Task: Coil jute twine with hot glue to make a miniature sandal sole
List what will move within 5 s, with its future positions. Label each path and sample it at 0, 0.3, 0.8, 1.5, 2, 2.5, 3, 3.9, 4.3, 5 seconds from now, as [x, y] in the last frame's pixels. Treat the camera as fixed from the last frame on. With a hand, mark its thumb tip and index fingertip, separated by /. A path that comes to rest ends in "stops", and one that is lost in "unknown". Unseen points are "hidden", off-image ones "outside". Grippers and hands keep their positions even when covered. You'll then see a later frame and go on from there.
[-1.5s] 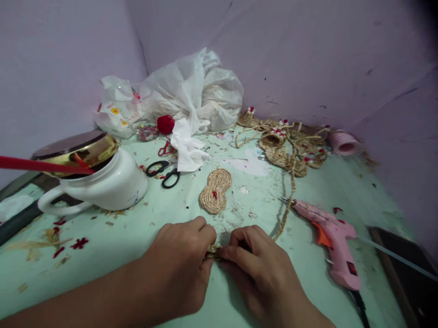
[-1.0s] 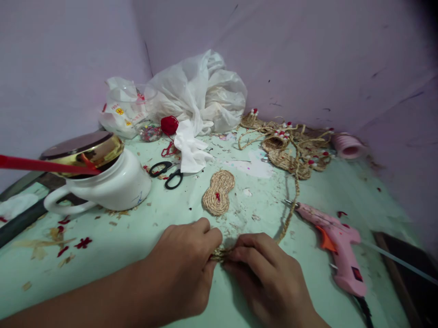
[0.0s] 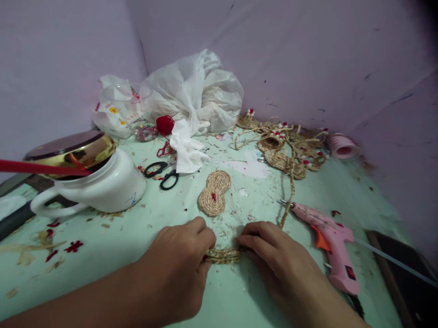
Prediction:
coiled jute twine piece with trailing strand: [220, 255] [221, 254] [221, 254] [223, 257] [219, 256] [218, 255] [223, 256] [232, 255] stops
left hand: [203, 263]/[207, 261] [215, 259]/[208, 255] [213, 258]/[209, 257] [209, 255]/[209, 257] [210, 253]/[210, 258] [207, 257]/[210, 261] [208, 259]/[215, 257] [221, 249]/[224, 258] [217, 250]/[223, 257] [221, 253]/[227, 261]
right hand: [257, 249]/[234, 244] [255, 246]/[237, 248] [257, 246]/[244, 248] [259, 250]/[237, 252] [236, 261]/[223, 255] [232, 263]/[222, 259] [235, 265]/[232, 233] [252, 246]/[240, 245] [249, 243]/[237, 240] [249, 259]/[239, 250]

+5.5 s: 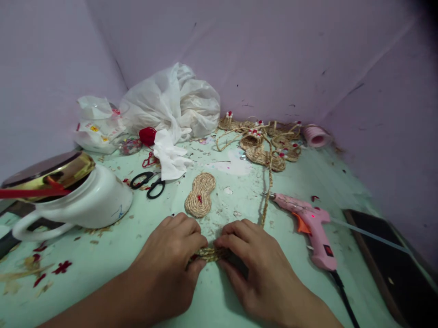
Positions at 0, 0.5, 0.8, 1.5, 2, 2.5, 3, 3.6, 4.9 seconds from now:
coiled jute twine piece with trailing strand: [208, 254] [207, 256] [208, 257] [203, 256] [201, 256] [208, 256] [210, 255] [213, 257] [216, 268]
left hand: [197, 254]/[206, 257] [202, 260]/[206, 261] [202, 263]/[205, 264] [190, 247]/[190, 253] [192, 239]/[187, 245] [202, 260]/[206, 259] [207, 260]/[208, 263] [204, 262]/[206, 266] [202, 270]/[206, 274]
right hand: [223, 257]/[215, 253] [218, 258]/[210, 257] [218, 259]/[211, 259] [217, 261]/[207, 262] [216, 256]/[215, 258] [219, 259]/[211, 251] [219, 259]/[213, 255] [236, 252]/[234, 230] [243, 258]/[230, 260]

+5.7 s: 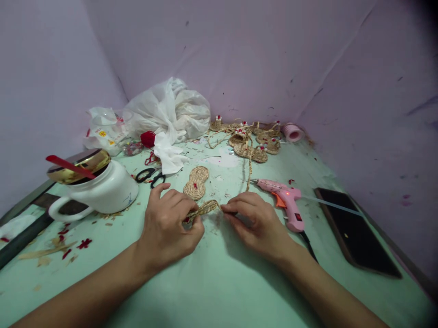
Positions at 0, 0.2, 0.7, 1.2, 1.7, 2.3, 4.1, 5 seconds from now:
coiled jute twine piece with trailing strand: [203, 210] [193, 201] [195, 204] [195, 204] [201, 211] [194, 200] [203, 202] [203, 201]
pink hot glue gun: [285, 195] [285, 195] [285, 195] [285, 195] [285, 195] [284, 194] [270, 210] [268, 211]
left hand: [196, 212]/[197, 214] [190, 205]/[190, 207] [191, 208]/[192, 209] [192, 207]/[192, 209] [195, 214]/[197, 216] [189, 205]/[191, 206] [193, 208]/[200, 204] [196, 208]/[199, 205]
right hand: [229, 213]/[222, 209] [228, 216]/[225, 207] [217, 230]/[215, 232] [234, 204]/[237, 216] [253, 188]/[251, 182] [280, 207]/[287, 211] [269, 228]/[256, 225] [266, 229]/[258, 228]

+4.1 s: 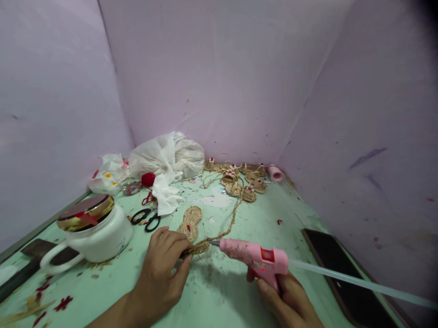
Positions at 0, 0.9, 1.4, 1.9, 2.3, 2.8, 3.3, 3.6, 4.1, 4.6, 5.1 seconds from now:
pink hot glue gun: [261, 257] [260, 258] [258, 259] [262, 256] [261, 256] [257, 260] [254, 264] [252, 265] [252, 267] [256, 265] [269, 235]
left hand: [187, 255]/[193, 250] [189, 254]/[192, 252] [193, 255]/[194, 256] [192, 255]/[195, 256] [194, 256]/[196, 257] [195, 254]/[195, 260] [196, 254]/[196, 259] [195, 254]/[197, 259] [197, 254]/[198, 259] [196, 255]/[198, 259] [189, 250]/[190, 254]
right hand: [260, 279]/[249, 274] [258, 280]/[252, 279] [255, 284]/[250, 280] [257, 278]/[252, 274] [257, 277]/[251, 274] [252, 285]/[246, 272] [251, 288]/[246, 279] [249, 290]/[241, 277] [248, 292]/[236, 268] [248, 287]/[234, 258] [262, 244]/[267, 257]

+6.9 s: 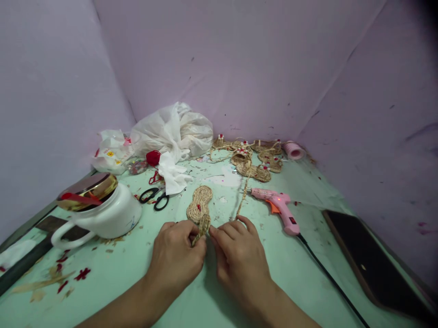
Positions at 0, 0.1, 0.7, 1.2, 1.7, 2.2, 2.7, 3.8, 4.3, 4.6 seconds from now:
coiled jute twine piece with trailing strand: [202, 229] [203, 228] [212, 236] [209, 241] [212, 243] [210, 244] [209, 242] [211, 245] stops
left hand: [197, 236]/[197, 241] [199, 236]/[199, 241] [197, 242]/[211, 243] [203, 243]/[208, 235] [202, 242]/[209, 238] [202, 246]/[208, 242] [201, 244]/[207, 239] [207, 251]/[212, 244] [203, 249]/[209, 239] [206, 252]/[211, 249]
right hand: [219, 240]/[205, 234] [219, 240]/[206, 232] [217, 253]/[213, 236] [220, 240]/[212, 233] [227, 231]/[215, 233] [224, 251]/[215, 241] [221, 249]/[216, 248] [219, 251]/[217, 248] [225, 256]/[221, 248] [225, 254]/[221, 250]

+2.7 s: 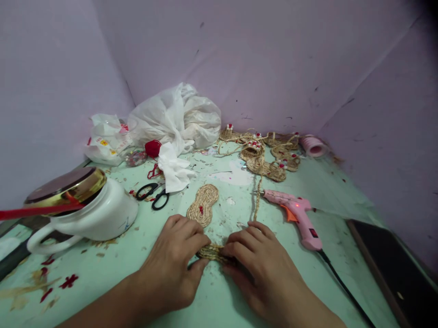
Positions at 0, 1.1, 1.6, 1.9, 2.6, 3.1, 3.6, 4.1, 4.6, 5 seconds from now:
coiled jute twine piece with trailing strand: [213, 252] [215, 257] [215, 257] [215, 259] [219, 256] [216, 258] [212, 254] [213, 261] [211, 253] [207, 248]
left hand: [204, 255]/[212, 249] [210, 264]/[216, 256] [206, 262]/[213, 250] [210, 265]/[215, 260] [215, 260]/[212, 266] [213, 259]/[213, 263] [201, 258]/[205, 248] [200, 266]/[200, 266] [203, 261]/[199, 266] [200, 257]/[194, 261]
right hand: [227, 262]/[221, 260] [225, 265]/[222, 260] [231, 271]/[227, 261] [231, 267]/[227, 263] [225, 262]/[224, 265] [226, 262]/[223, 267] [226, 257]/[218, 255] [228, 263]/[226, 262] [237, 254]/[240, 228] [288, 213]/[299, 226]

